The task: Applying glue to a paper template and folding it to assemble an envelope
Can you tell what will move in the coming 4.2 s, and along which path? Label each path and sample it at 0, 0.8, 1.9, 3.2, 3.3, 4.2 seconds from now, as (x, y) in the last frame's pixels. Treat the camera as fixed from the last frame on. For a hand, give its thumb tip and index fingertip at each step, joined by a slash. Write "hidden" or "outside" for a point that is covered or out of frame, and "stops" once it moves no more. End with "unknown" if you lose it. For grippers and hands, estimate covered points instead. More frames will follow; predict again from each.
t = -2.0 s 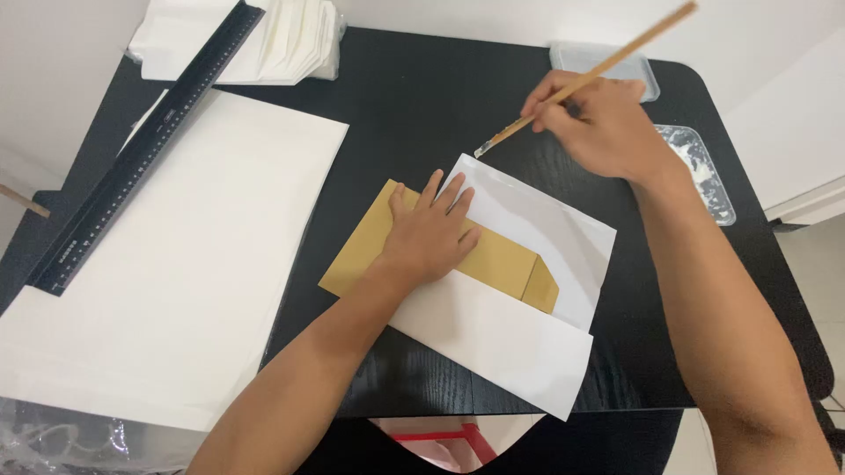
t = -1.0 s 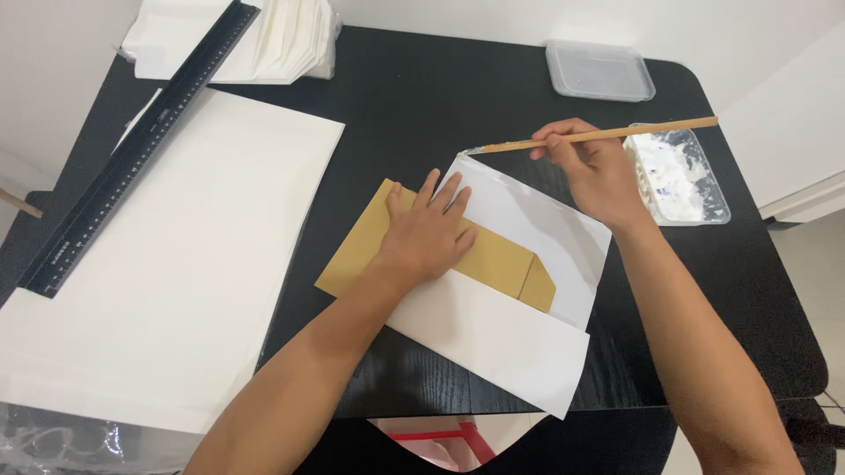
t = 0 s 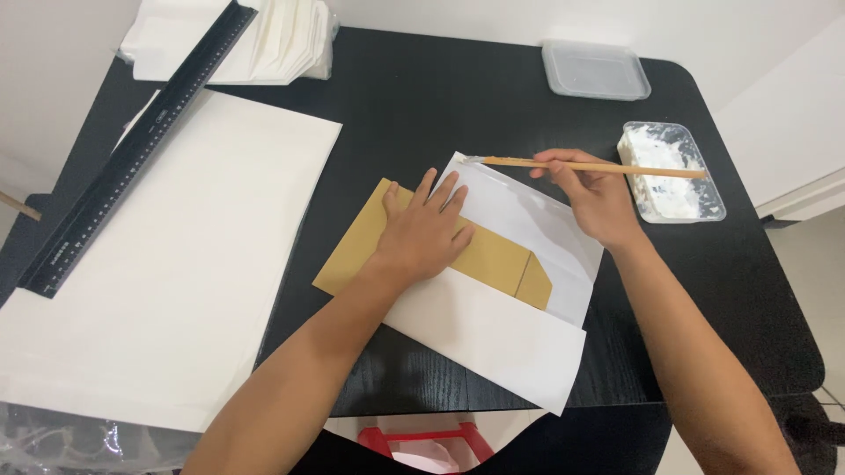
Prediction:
wooden glue brush: (584, 166) (631, 137) (585, 141) (608, 145) (628, 145) (632, 137)
right hand: (547, 163)/(533, 159) (582, 136)/(577, 141) (536, 143)/(537, 145) (557, 151)/(556, 154) (574, 149)/(572, 153) (577, 152)/(576, 155)

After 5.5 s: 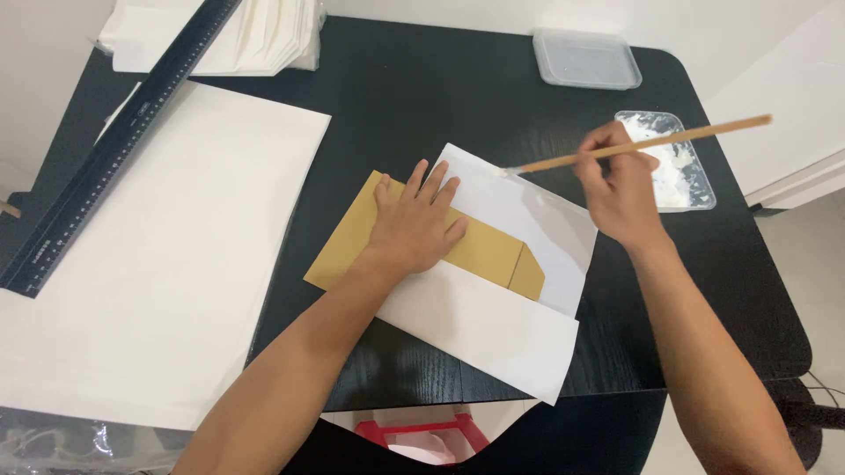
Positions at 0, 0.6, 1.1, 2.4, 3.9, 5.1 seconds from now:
wooden glue brush: (636, 145) (625, 144) (666, 142) (625, 163) (609, 179) (720, 185)
right hand: (585, 151)/(584, 155) (575, 145)/(573, 147) (612, 143)/(610, 144) (575, 162)/(571, 161) (569, 173)/(566, 168) (668, 176)/(670, 176)

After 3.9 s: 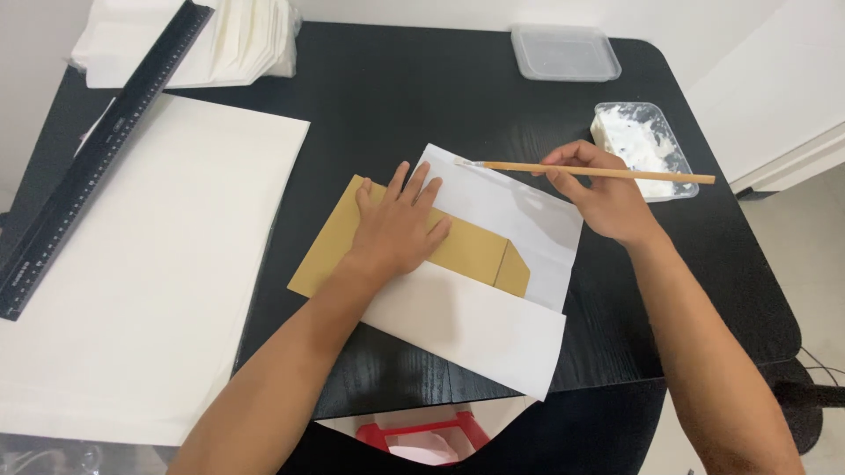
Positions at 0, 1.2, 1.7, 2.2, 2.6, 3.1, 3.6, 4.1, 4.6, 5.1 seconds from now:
wooden glue brush: (586, 172) (695, 173) (597, 136) (600, 151) (678, 159) (601, 152) (681, 171) (702, 169) (765, 177) (798, 157)
right hand: (547, 167)/(543, 163) (644, 166)/(646, 166) (549, 139)/(549, 139) (552, 156)/(548, 156) (617, 169)/(611, 168) (550, 156)/(547, 150) (622, 181)/(617, 177) (641, 173)/(637, 176) (722, 180)/(710, 188) (741, 166)/(734, 172)

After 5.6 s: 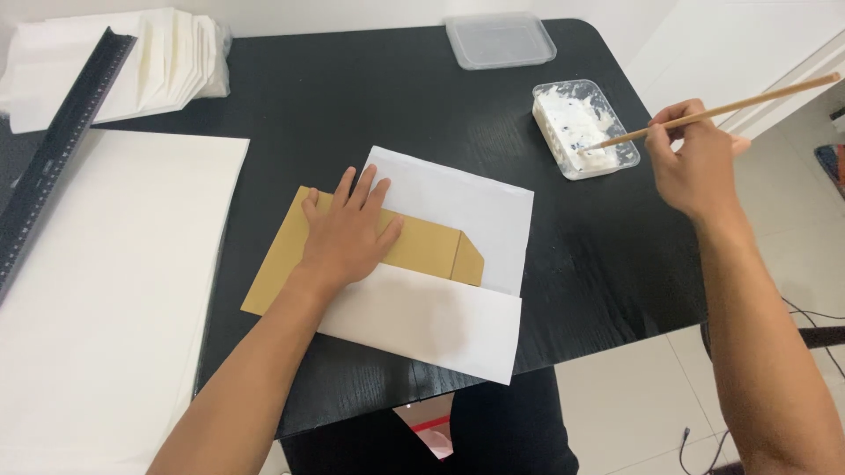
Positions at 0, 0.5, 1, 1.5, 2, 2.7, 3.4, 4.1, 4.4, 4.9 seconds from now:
wooden glue brush: (709, 113) (689, 136) (657, 161) (680, 154) (591, 152) (687, 152) (558, 141) (661, 157) (704, 147) (577, 132)
right hand: (656, 127)/(653, 133) (663, 126)/(658, 137) (607, 166)/(602, 169) (636, 156)/(631, 157) (550, 159)/(543, 153) (631, 163)/(627, 169) (512, 147)/(505, 146) (609, 164)/(606, 171) (658, 153)/(650, 162) (529, 147)/(526, 135)

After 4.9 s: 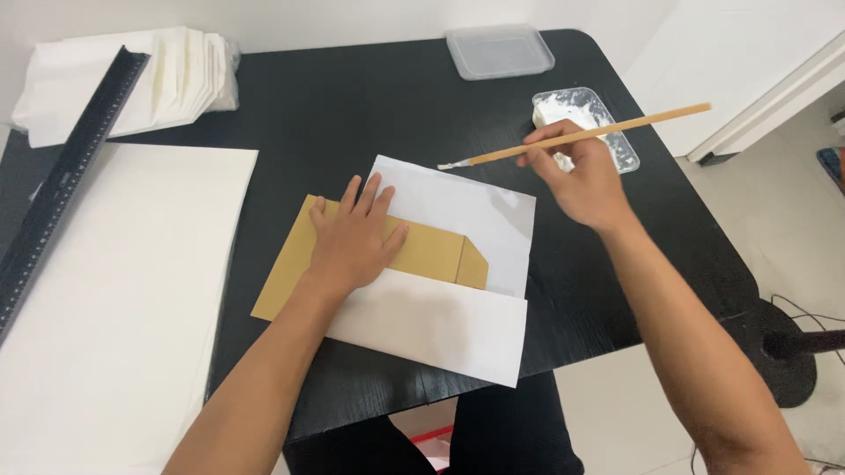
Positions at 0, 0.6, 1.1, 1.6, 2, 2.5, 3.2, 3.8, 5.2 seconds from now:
wooden glue brush: (574, 137) (500, 135) (582, 149) (649, 165) (700, 153) (606, 158) (682, 174) (628, 159) (586, 152)
right hand: (529, 153)/(525, 142) (458, 146)/(453, 144) (537, 160)/(530, 158) (597, 178)/(591, 175) (643, 159)/(640, 176) (559, 159)/(562, 161) (627, 175)/(629, 178) (580, 154)/(576, 163) (539, 159)/(536, 159)

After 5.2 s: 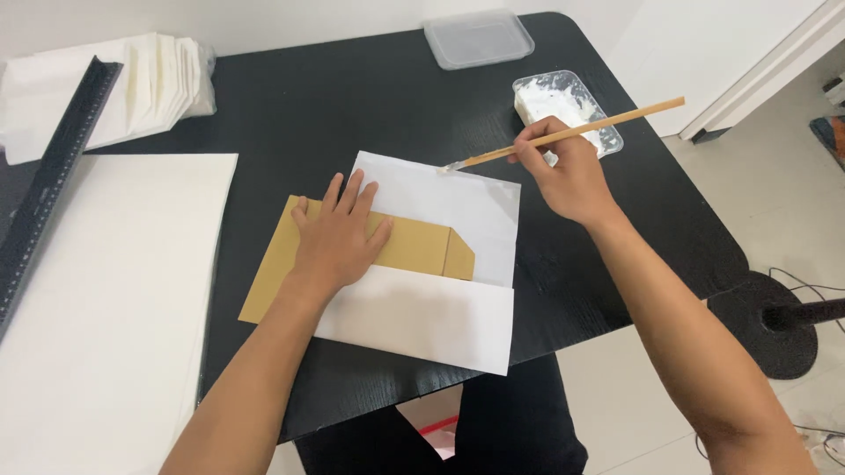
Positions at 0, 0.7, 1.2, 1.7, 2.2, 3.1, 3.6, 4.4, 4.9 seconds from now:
wooden glue brush: (562, 135) (686, 133) (611, 159) (590, 181) stops
left hand: (389, 219)/(374, 189) (386, 220)/(371, 187) (390, 215)/(379, 196) (368, 213)/(366, 197) (344, 360)/(330, 336) (353, 356)/(341, 325) stops
right hand: (517, 145)/(515, 145) (643, 138)/(640, 144) (596, 150)/(584, 144) (590, 206)/(612, 151) (578, 249)/(567, 231) (472, 295)/(471, 278) (476, 292)/(480, 292) (485, 298)/(493, 297) (527, 239)/(529, 217)

